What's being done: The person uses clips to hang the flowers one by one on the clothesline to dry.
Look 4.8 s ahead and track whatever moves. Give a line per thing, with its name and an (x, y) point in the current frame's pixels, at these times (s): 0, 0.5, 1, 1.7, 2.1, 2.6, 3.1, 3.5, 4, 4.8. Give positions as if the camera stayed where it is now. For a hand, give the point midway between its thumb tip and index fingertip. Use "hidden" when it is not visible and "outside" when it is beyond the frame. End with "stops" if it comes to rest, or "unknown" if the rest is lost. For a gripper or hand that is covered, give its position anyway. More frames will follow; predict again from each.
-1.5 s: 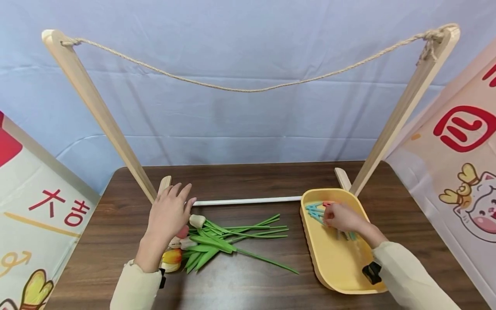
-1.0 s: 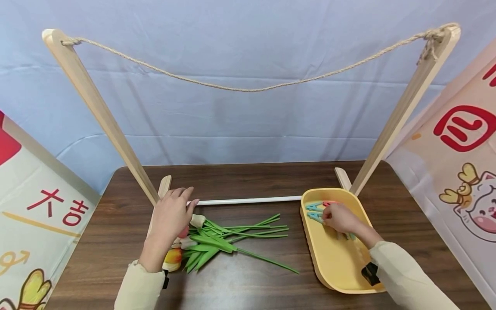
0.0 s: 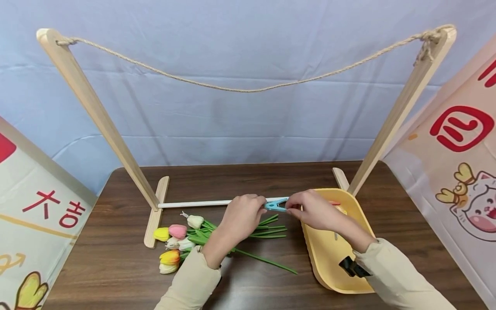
light blue clothespin: (275, 206) (272, 203) (286, 196) (304, 195) (307, 191) (302, 192) (269, 169) (234, 139) (213, 86) (203, 96)
pink tulip: (234, 251) (234, 251) (234, 251) (236, 249) (230, 206) (200, 151) (191, 147) stops
left hand: (272, 209) (268, 204) (250, 234) (242, 241) (229, 211) (208, 153) (200, 147) stops
right hand: (293, 212) (286, 203) (300, 197) (318, 196) (321, 193) (315, 192) (283, 169) (250, 139) (231, 86) (221, 90)

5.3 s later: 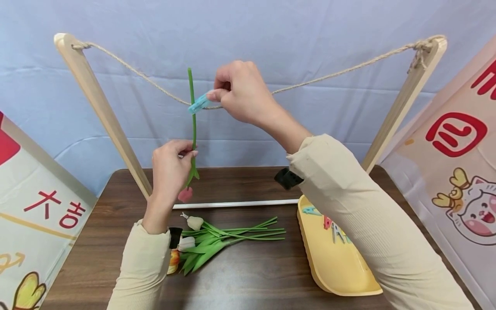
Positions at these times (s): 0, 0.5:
right hand: (219, 100) (232, 100)

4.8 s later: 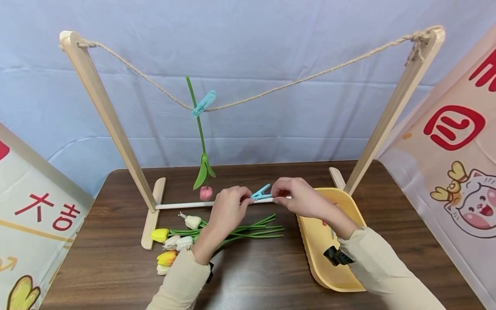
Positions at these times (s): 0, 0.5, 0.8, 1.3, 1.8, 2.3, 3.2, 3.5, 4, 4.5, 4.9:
light blue clothespin: (261, 194) (261, 198) (262, 195) (278, 195) (284, 198) (290, 198) (298, 195) (298, 195) (292, 190) (264, 157) (246, 131)
white tulip: (234, 234) (234, 234) (234, 234) (234, 234) (230, 233) (232, 231) (227, 171) (223, 154) (218, 144) stops
left hand: (259, 198) (257, 201) (257, 200) (242, 226) (238, 231) (237, 227) (232, 172) (227, 156) (223, 145) stops
right hand: (279, 199) (275, 197) (278, 195) (293, 195) (299, 198) (304, 197) (313, 195) (312, 195) (305, 188) (280, 157) (263, 131)

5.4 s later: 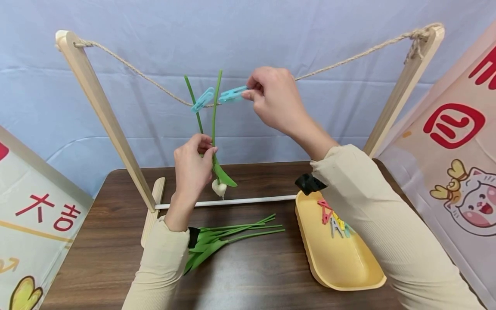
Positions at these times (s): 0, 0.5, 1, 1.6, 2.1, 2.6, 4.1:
light blue clothespin: (233, 96) (229, 103) (224, 109) (226, 106) (227, 102) stops
left hand: (221, 144) (220, 145) (221, 148) (220, 148) (219, 148) (217, 150) (217, 163)
right hand: (251, 92) (247, 97) (241, 104) (245, 105) (272, 144) (312, 175) (339, 214)

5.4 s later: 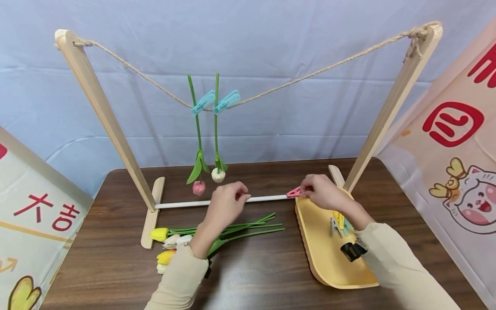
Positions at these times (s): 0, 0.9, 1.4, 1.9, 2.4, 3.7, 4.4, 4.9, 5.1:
red clothespin: (295, 193) (265, 198) (263, 197) (278, 197) (282, 203) (294, 205) (297, 201) (288, 180) (278, 163)
yellow tulip: (194, 230) (194, 230) (194, 230) (194, 230) (213, 227) (218, 191) (228, 158) stops
left hand: (254, 194) (263, 201) (261, 200) (236, 204) (223, 221) (223, 194) (235, 157) (235, 151) (235, 149)
right hand: (308, 194) (278, 195) (278, 196) (292, 196) (295, 202) (307, 204) (311, 198) (301, 178) (292, 161)

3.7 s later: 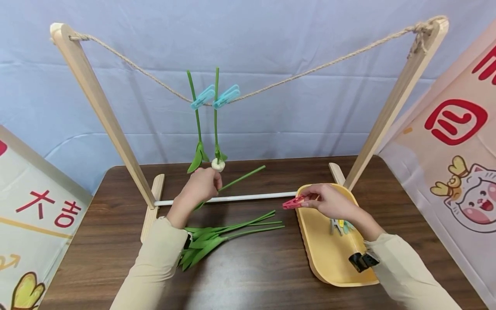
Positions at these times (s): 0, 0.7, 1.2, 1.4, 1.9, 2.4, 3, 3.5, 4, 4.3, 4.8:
red clothespin: (294, 203) (298, 199) (288, 178) (278, 161) (259, 113) (259, 84) (246, 99) (243, 102) (246, 102) (245, 95) (245, 95)
yellow tulip: (217, 190) (227, 156) (226, 156) (227, 154) (227, 152) (228, 149) (229, 144) (231, 141) (229, 138) (233, 131) (233, 131)
left hand: (222, 192) (234, 154) (235, 149) (235, 147) (235, 145) (235, 141) (236, 137) (238, 135) (237, 133) (235, 134) (233, 137)
right hand: (307, 202) (311, 196) (301, 176) (292, 159) (275, 113) (278, 78) (263, 93) (260, 95) (268, 96) (288, 125) (319, 168)

